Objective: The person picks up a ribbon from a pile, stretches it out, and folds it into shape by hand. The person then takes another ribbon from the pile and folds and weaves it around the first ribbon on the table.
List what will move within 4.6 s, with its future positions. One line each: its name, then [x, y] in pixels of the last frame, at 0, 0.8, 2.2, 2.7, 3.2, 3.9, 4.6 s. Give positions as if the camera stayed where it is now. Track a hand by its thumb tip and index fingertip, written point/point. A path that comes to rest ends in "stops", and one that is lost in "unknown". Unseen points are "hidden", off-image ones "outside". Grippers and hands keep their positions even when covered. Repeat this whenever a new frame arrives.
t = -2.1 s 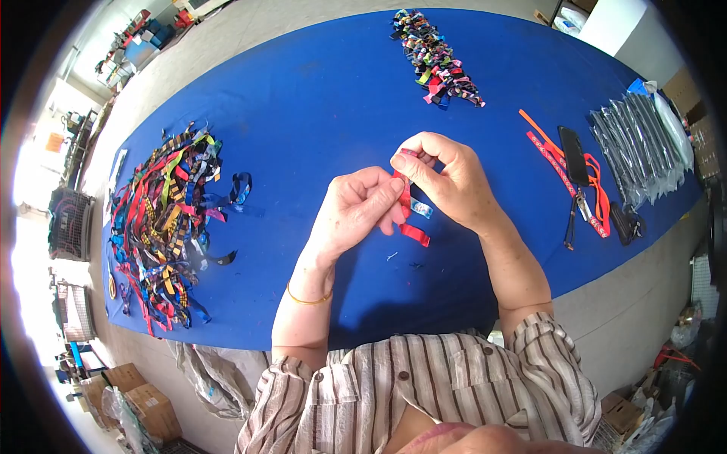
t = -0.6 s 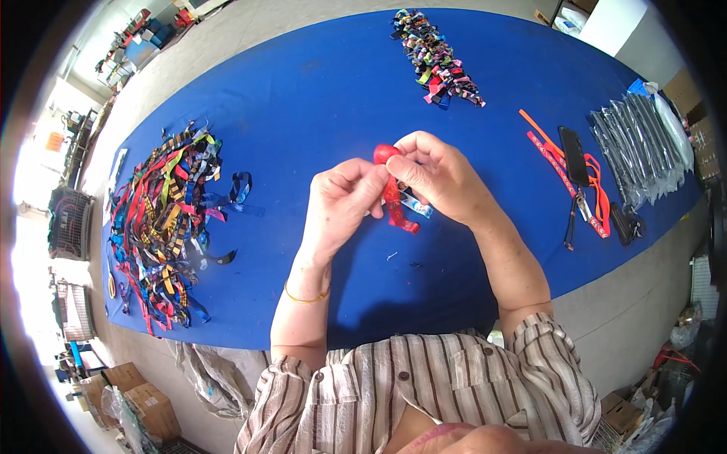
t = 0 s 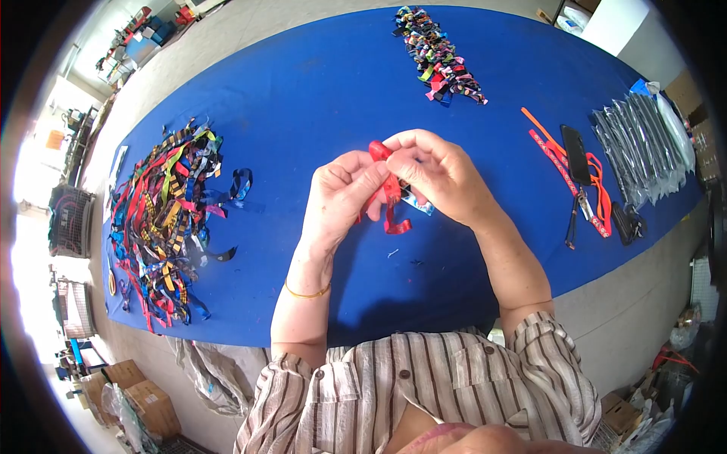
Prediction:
red ribbon: [387, 179] [347, 168] [381, 168] [376, 162] [380, 169] [385, 168] [379, 163]
left hand: [384, 164]/[392, 169] [326, 142]/[338, 149] [369, 155]/[378, 166] [364, 151]/[374, 158] [361, 155]/[371, 153] [370, 164]/[373, 169] [369, 163]/[374, 165]
right hand: [390, 162]/[387, 154] [393, 177]/[390, 158] [391, 164]/[391, 173] [389, 170]/[393, 176] [402, 145]/[398, 146] [403, 150]/[398, 148] [393, 168]/[392, 166]

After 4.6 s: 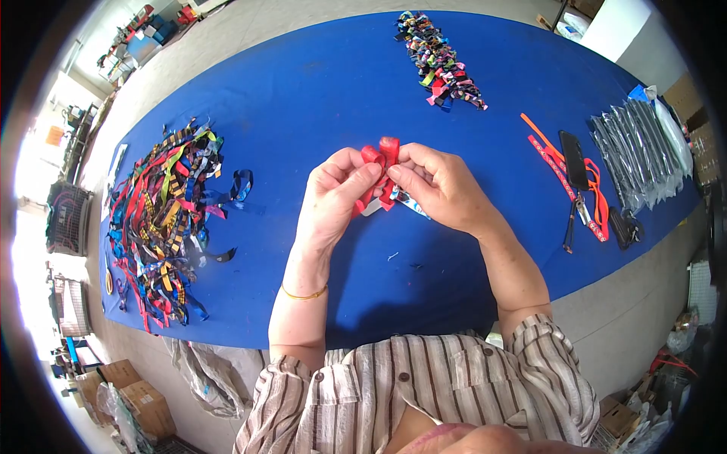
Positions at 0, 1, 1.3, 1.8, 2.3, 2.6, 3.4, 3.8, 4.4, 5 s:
red ribbon: [382, 167] [372, 158] [383, 169] [384, 169] [384, 170] [379, 170] [378, 171] [385, 163] [382, 167] [389, 190]
left hand: [373, 166]/[377, 168] [347, 147]/[357, 150] [357, 156]/[366, 158] [370, 164]/[375, 163] [377, 167]/[382, 168] [362, 154]/[365, 156] [363, 155]/[373, 159] [365, 153]/[373, 155] [371, 166]/[367, 165] [395, 181]/[389, 183]
right hand: [395, 171]/[394, 170] [403, 152]/[398, 160] [397, 160]/[399, 174] [397, 165]/[397, 181] [396, 169]/[404, 180] [399, 165]/[403, 177] [397, 161]/[399, 176] [399, 157]/[391, 162] [396, 169]/[396, 139] [397, 190]/[390, 162]

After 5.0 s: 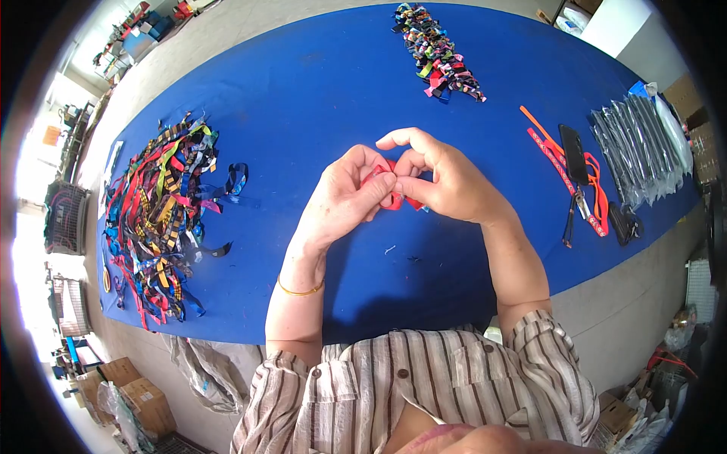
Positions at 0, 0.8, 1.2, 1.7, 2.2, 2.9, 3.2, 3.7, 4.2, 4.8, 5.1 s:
red ribbon: [385, 182] [388, 171] [391, 171] [392, 173] [378, 155] [396, 175] [398, 187] [382, 168] [391, 170] [397, 171] [401, 166]
left hand: [392, 173]/[385, 175] [382, 165]/[374, 172] [381, 164]/[374, 170] [387, 168]/[377, 173] [376, 155]/[370, 161] [385, 171]/[379, 171] [390, 171]/[383, 173] [367, 157]/[359, 164] [383, 175]/[358, 176] [388, 175]/[367, 180] [392, 181]/[368, 179]
right hand: [394, 182]/[386, 153] [398, 157]/[396, 154] [400, 159]/[391, 155] [405, 150]/[401, 150] [388, 171]/[382, 142] [399, 158]/[392, 153] [394, 162]/[399, 156] [387, 177]/[392, 169] [392, 184]/[394, 167] [395, 188]/[384, 159] [401, 182]/[393, 153]

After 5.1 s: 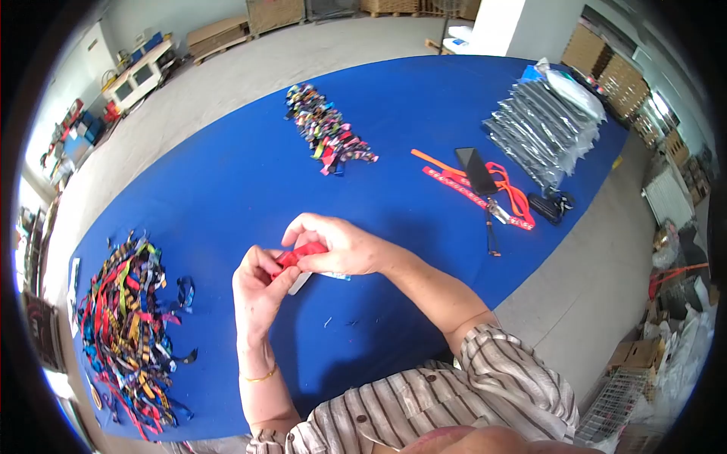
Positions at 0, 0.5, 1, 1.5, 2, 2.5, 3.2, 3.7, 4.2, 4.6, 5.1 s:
red ribbon: [298, 254] [280, 256] [300, 260] [300, 248] [291, 254] [288, 248] [286, 253] stops
left hand: [295, 268]/[276, 273] [285, 259]/[277, 268] [298, 260]/[296, 272] [296, 258]/[291, 263] [280, 254]/[274, 240] [273, 250]/[281, 241] [266, 254]/[266, 252] [270, 251]/[268, 247] [278, 256]/[264, 247] [288, 258]/[275, 248] [288, 253]/[273, 245]
right hand: [301, 267]/[289, 246] [291, 253]/[294, 253] [298, 246]/[297, 254] [304, 223]/[304, 226] [303, 220]/[305, 219] [296, 234]/[297, 232] [296, 230]/[296, 233] [295, 231]/[295, 232] [295, 240]/[290, 238] [299, 243]/[296, 244] [294, 252]/[291, 248]

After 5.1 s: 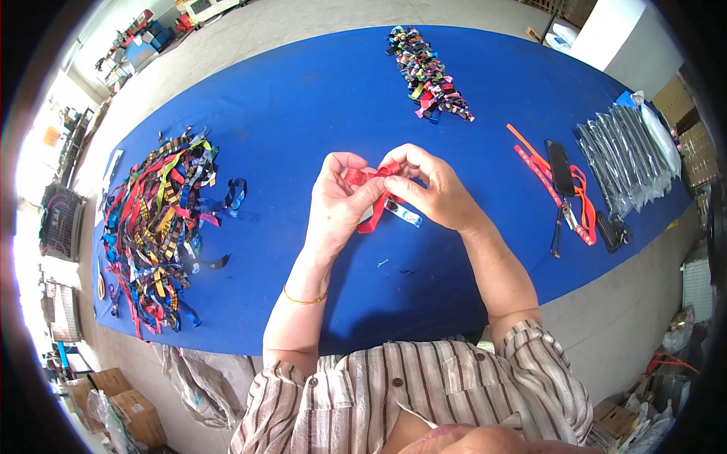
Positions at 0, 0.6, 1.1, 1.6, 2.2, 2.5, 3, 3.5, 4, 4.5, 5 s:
red ribbon: [375, 182] [384, 177] [402, 189] [405, 187] [406, 189] [409, 194] [403, 196] [412, 194] stops
left hand: [381, 177]/[365, 164] [375, 172]/[374, 169] [389, 182]/[392, 183] [410, 190]/[402, 186] [400, 187]/[392, 183] [401, 187]/[394, 186] [402, 192]/[391, 191] [409, 195]/[398, 194] [396, 185]/[405, 183] [399, 184]/[402, 190] [398, 182]/[410, 186]
right hand: [389, 178]/[385, 172] [393, 168]/[390, 167] [419, 173]/[413, 179] [419, 182]/[417, 183] [424, 186]/[417, 173] [424, 187]/[419, 169] [421, 192]/[410, 177] [423, 184]/[419, 176] [430, 179]/[420, 176] [427, 184]/[423, 178] [432, 186]/[422, 180]

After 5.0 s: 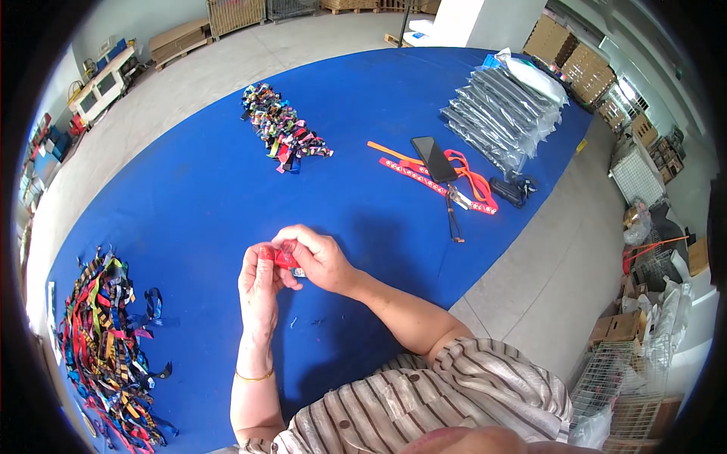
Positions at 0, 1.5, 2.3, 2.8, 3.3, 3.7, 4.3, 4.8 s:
left hand: [262, 251]/[277, 249] [274, 256]/[287, 254] [265, 252]/[273, 256] [255, 254]/[280, 258] [282, 257]/[284, 252] [272, 253]/[274, 251] [271, 253]/[267, 245] [266, 252]/[273, 245]
right hand: [293, 241]/[282, 240] [294, 236]/[281, 248] [282, 255]/[273, 237] [293, 232]/[276, 240] [296, 228]/[275, 251] [291, 243]/[285, 249] [285, 245]/[289, 242] [291, 236]/[287, 232]

